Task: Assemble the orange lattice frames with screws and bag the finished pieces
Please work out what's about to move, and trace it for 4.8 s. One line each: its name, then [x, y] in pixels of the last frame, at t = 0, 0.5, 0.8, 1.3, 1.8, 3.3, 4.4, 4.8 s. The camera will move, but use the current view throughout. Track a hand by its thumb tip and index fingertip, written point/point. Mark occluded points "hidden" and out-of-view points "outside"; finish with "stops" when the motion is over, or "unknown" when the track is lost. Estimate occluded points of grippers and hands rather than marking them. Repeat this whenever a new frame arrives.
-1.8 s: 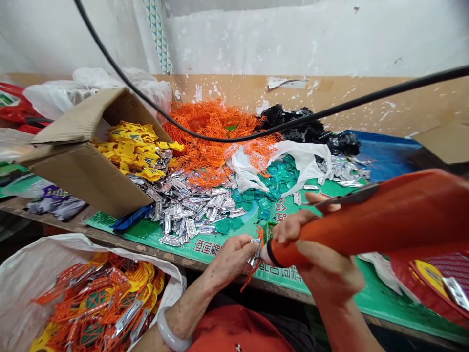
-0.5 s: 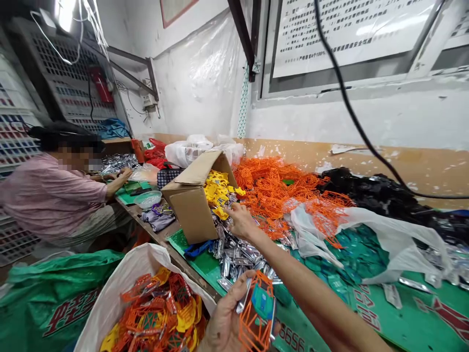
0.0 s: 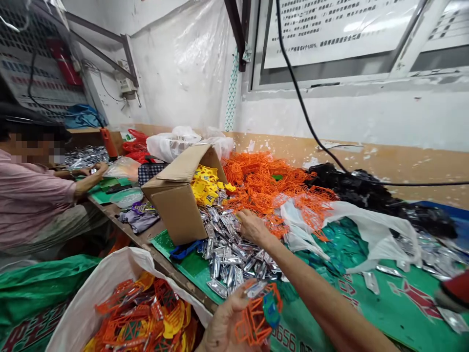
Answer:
orange lattice frame with teal canopy: [259, 315] [293, 322] [275, 304] [278, 317] [253, 296] [308, 326] [309, 333] outside
yellow plastic hood piece: hidden [254, 236] [269, 236] [301, 312] [302, 321] [333, 337] outside [330, 347]
left hand: [247, 300]/[256, 283] [283, 347]/[275, 296] [283, 340]/[292, 310] [269, 347]/[281, 313] [262, 330]/[267, 333] outside/[320, 307] outside outside
right hand: [237, 227]/[237, 218] [251, 242]/[250, 233] [263, 230]/[262, 225] [314, 324]/[296, 311] [316, 339]/[296, 313] outside/[328, 309] outside/[344, 333] outside/[333, 320]

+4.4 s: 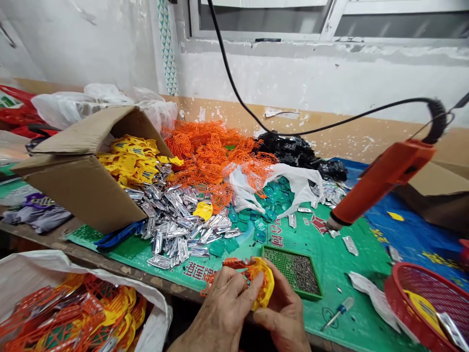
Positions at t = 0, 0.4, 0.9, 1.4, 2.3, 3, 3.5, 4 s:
orange electric screwdriver: [381, 181] [381, 181] [381, 181] [381, 181] [381, 181] [381, 181] [380, 183] [337, 220]
orange lattice frame with teal canopy: [231, 274] [230, 293] [230, 322] [229, 327] [231, 342] [232, 341] [235, 337] [244, 342]
yellow plastic hood piece: [262, 282] [245, 278] [237, 273] [239, 278] [243, 288] [242, 287] [243, 287] [251, 289]
left hand: [247, 307]/[264, 274] [247, 306]/[261, 285] [232, 266]/[240, 277] [235, 266]/[238, 285] [245, 293]/[247, 294] [245, 292]/[246, 298] [248, 288]/[248, 298] [255, 289]/[256, 298]
right hand: [259, 314]/[260, 263] [239, 292]/[248, 258] [242, 269]/[234, 256] [244, 276]/[235, 259] [239, 298]/[242, 266] [286, 278]/[301, 248] [336, 184]/[335, 173] [294, 223]/[302, 211]

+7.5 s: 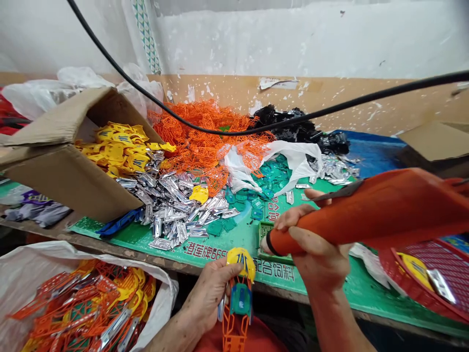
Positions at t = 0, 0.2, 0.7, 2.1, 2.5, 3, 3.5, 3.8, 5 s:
orange electric screwdriver: [374, 212] [352, 190] [327, 194] [363, 214] [357, 216] [351, 226] [381, 203] [335, 195] [324, 194]
orange lattice frame with teal canopy: [237, 309] [239, 307] [240, 305] [242, 294] [242, 295] [240, 298] [238, 298] [239, 301] [238, 307]
yellow plastic hood piece: [241, 263] [244, 261] [245, 260] [244, 252] [243, 254] [241, 256] [241, 254] [246, 259] [244, 262]
left hand: [248, 265]/[248, 269] [249, 262]/[249, 268] [249, 263]/[250, 269] [248, 253]/[245, 259] [249, 253]/[247, 258] [248, 256]/[244, 262] [245, 256]/[245, 262] [251, 262]/[253, 269] [240, 258]/[243, 268]
right hand: [289, 224]/[306, 198] [298, 201]/[311, 193] [290, 201]/[294, 202] [295, 231]/[312, 195] [287, 231]/[302, 200] [276, 239]/[292, 203] [304, 213]/[318, 194] [294, 200]/[304, 197] [289, 200]/[295, 201]

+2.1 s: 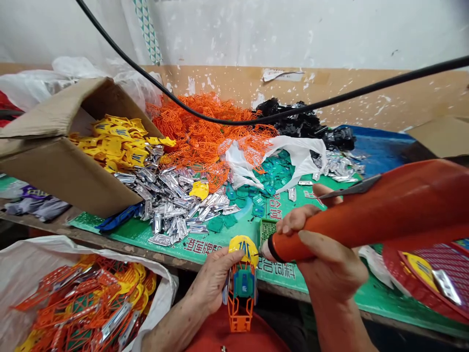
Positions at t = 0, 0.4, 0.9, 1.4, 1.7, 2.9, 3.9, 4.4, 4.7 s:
orange electric screwdriver: [377, 215] [370, 218] [361, 227] [396, 204] [342, 193] [330, 192] [330, 188] [327, 188] [324, 189]
orange lattice frame with teal canopy: [242, 292] [242, 294] [240, 296] [238, 297] [239, 300] [238, 306] [241, 302] [242, 297] [242, 295]
yellow plastic hood piece: [244, 250] [244, 252] [241, 254] [241, 252] [246, 257] [244, 260] [249, 259] [250, 256] [249, 255]
left hand: [248, 251]/[246, 257] [250, 252]/[248, 256] [249, 255]/[244, 260] [246, 254]/[246, 260] [252, 261]/[254, 267] [241, 256]/[244, 266] [244, 254]/[248, 266] [244, 252]/[247, 262] [246, 253]/[248, 260]
right hand: [300, 232]/[319, 194] [291, 231]/[308, 199] [279, 239]/[297, 202] [309, 212]/[325, 192] [298, 198]/[308, 194] [292, 198]/[298, 199] [291, 195]/[297, 197] [289, 195]/[295, 195] [287, 196]/[292, 195]

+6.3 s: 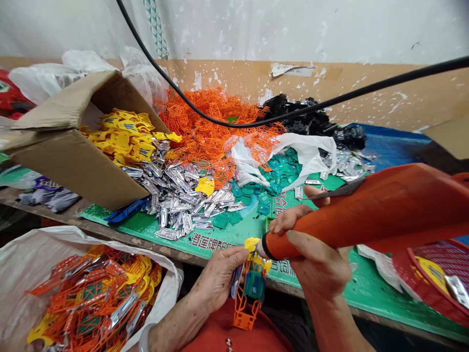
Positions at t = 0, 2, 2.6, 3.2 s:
orange electric screwdriver: [374, 213] [403, 157] stops
orange lattice frame with teal canopy: [251, 292] [228, 305] [204, 289] [205, 288]
yellow plastic hood piece: [255, 250] [250, 258] [235, 252] [237, 256]
left hand: [254, 252]/[256, 257] [243, 256]/[247, 260] [227, 268]/[236, 271] [229, 275]/[235, 274]
right hand: [288, 230]/[306, 193] [313, 224]/[378, 189] [238, 246]/[230, 248] [241, 249]/[233, 250]

